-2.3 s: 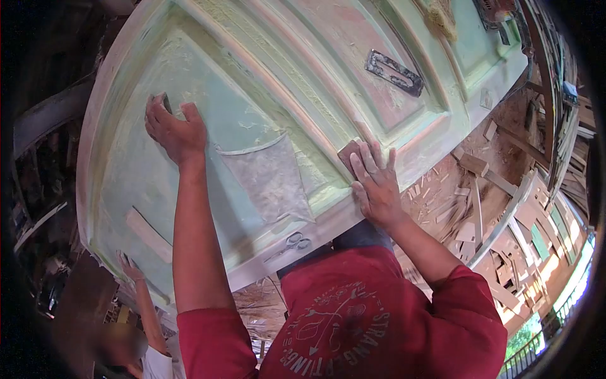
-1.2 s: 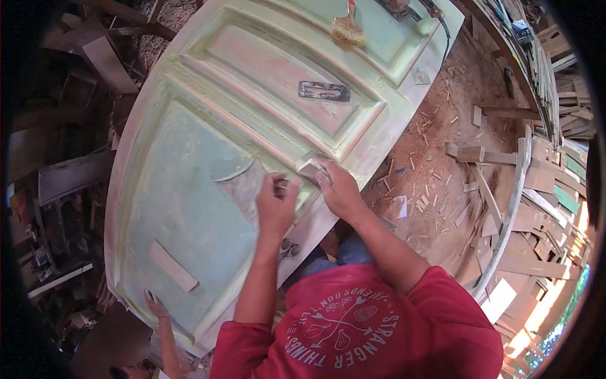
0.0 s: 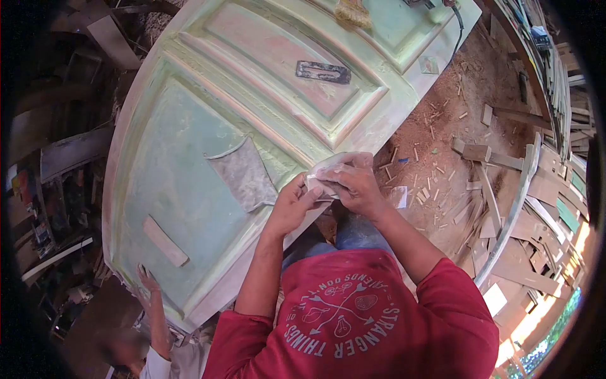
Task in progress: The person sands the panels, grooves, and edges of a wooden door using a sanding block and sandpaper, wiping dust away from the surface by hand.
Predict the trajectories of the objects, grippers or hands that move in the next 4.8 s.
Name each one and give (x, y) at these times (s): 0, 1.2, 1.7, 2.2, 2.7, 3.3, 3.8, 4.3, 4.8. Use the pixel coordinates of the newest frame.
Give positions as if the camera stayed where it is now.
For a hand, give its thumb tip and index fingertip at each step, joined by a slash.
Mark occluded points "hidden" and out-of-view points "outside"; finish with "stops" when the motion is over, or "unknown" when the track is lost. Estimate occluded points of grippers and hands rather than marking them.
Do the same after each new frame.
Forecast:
sanding block wrapped in sandpaper: (327, 180) (319, 191) (302, 146) (261, 111) (221, 81) (194, 62) (242, 96) (292, 135) (258, 109)
small dark folded sandpaper piece: hidden hidden (188, 159) (173, 153) stops
left hand: (317, 184)/(323, 178) (318, 195)/(322, 186) (194, 149)/(190, 144) (182, 149)/(170, 145) stops
right hand: (330, 185)/(321, 176) (332, 210)/(316, 189) (299, 156)/(309, 134) (262, 121)/(269, 102) (215, 85)/(223, 69) (192, 70)/(204, 56) (229, 100)/(244, 88) (289, 143)/(294, 126) (250, 115)/(258, 98)

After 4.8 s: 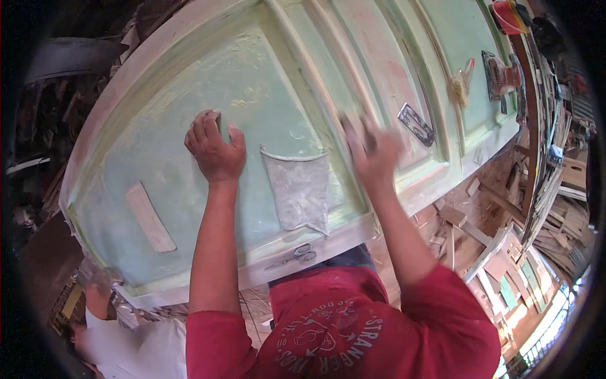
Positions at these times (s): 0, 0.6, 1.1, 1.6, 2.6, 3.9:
sanding block wrapped in sandpaper: (356, 133) (337, 85) outside (295, 2) (373, 172) (377, 182)
right hand: (345, 134)/(361, 121) (325, 84)/(343, 72) outside (279, 5)/(304, 4) (365, 176)/(379, 162) (369, 188)/(383, 174)

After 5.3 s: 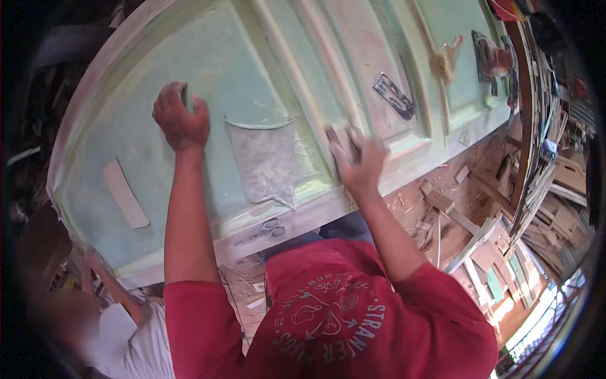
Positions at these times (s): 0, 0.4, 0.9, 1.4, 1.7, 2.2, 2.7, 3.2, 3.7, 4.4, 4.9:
sanding block wrapped in sandpaper: (343, 142) (324, 95) (299, 39) outside (317, 82) outside outside (293, 28) (337, 128) (333, 112) (347, 143)
right hand: (333, 150)/(351, 138) (313, 104)/(330, 86) outside outside (307, 89)/(323, 72) outside outside (285, 32)/(303, 19) (329, 138)/(347, 122) (322, 118)/(340, 101) (337, 148)/(354, 131)

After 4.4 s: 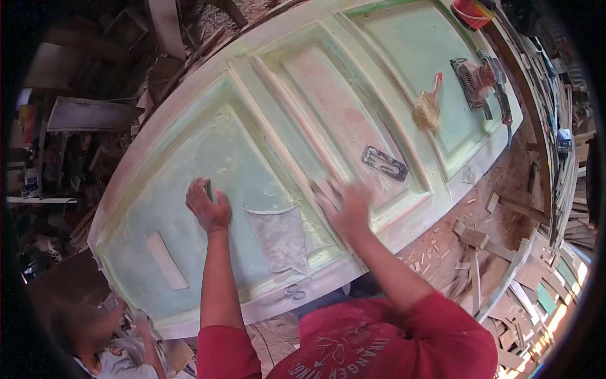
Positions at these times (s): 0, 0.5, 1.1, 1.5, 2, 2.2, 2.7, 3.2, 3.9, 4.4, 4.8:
sanding block wrapped in sandpaper: (327, 193) (343, 217) (345, 221) (344, 220) (350, 225) (348, 221) (342, 212) (335, 203) (321, 181) (307, 159) (309, 165)
small dark folded sandpaper piece: (208, 189) (208, 188) (208, 187) hidden hidden hidden (396, 114) (367, 106) stops
left hand: (218, 190)/(206, 178) (217, 190)/(205, 177) (217, 190)/(206, 179) (337, 234)/(328, 223) (352, 233)/(337, 222) (358, 228)/(342, 225) (354, 215)/(340, 215) (349, 210)/(327, 207) (336, 191)/(324, 180) (320, 164)/(313, 158) (321, 171)/(317, 170)
right hand: (319, 199)/(331, 182) (335, 223)/(347, 206) (341, 229)/(355, 216) (340, 235)/(353, 212) (365, 239)/(358, 216) (364, 237)/(355, 217) (397, 119)/(399, 96) (354, 81)/(362, 50) (357, 95)/(355, 65) (374, 142)/(374, 104) (374, 139)/(375, 104)

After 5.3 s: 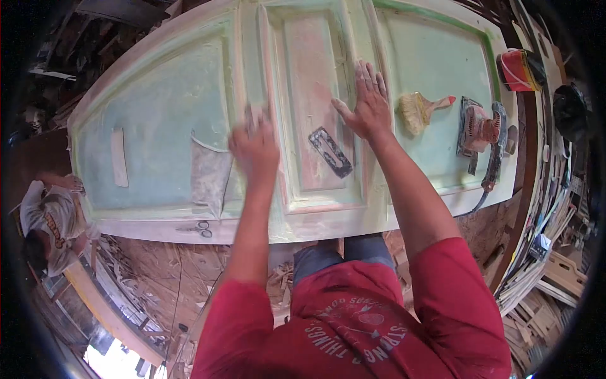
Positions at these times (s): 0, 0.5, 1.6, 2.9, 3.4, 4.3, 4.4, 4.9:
sanding block wrapped in sandpaper: (258, 118) (264, 155) (255, 103) (262, 152) (254, 90) (269, 196) (260, 149) (271, 204)
left hand: (265, 125)/(262, 120) (272, 167)/(271, 158) (265, 112)/(258, 100) (272, 163)/(265, 153) (261, 104)/(257, 101) (279, 210)/(275, 204) (271, 162)/(268, 157) (281, 214)/(276, 208)

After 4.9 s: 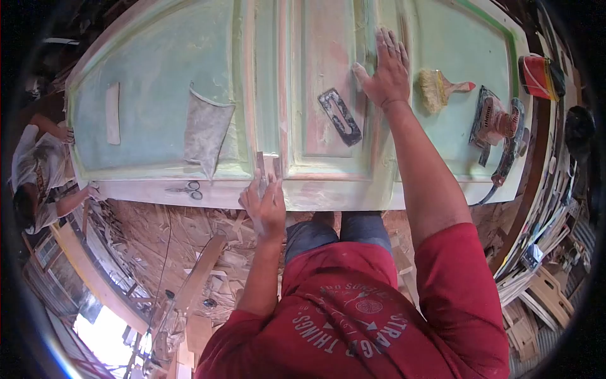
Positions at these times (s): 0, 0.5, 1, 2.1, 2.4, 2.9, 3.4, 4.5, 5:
sanding block wrapped in sandpaper: (269, 166) (266, 126) (268, 153) (269, 174) (268, 159) (269, 190) (262, 181) hidden hidden
left hand: (279, 179)/(274, 172) (276, 145)/(271, 139) (277, 172)/(273, 169) (278, 188)/(273, 182) (277, 183)/(273, 175) (276, 198)/(271, 198) (282, 192)/(275, 179) (314, 158)/(269, 117) (311, 183)/(271, 147)
right hand: (357, 62)/(380, 27) (356, 62)/(378, 29) (356, 62)/(378, 28) (357, 61)/(378, 29) (356, 61)/(379, 29) (357, 61)/(377, 28) (357, 60)/(378, 29) (355, 61)/(378, 29) (350, 89)/(381, 53)

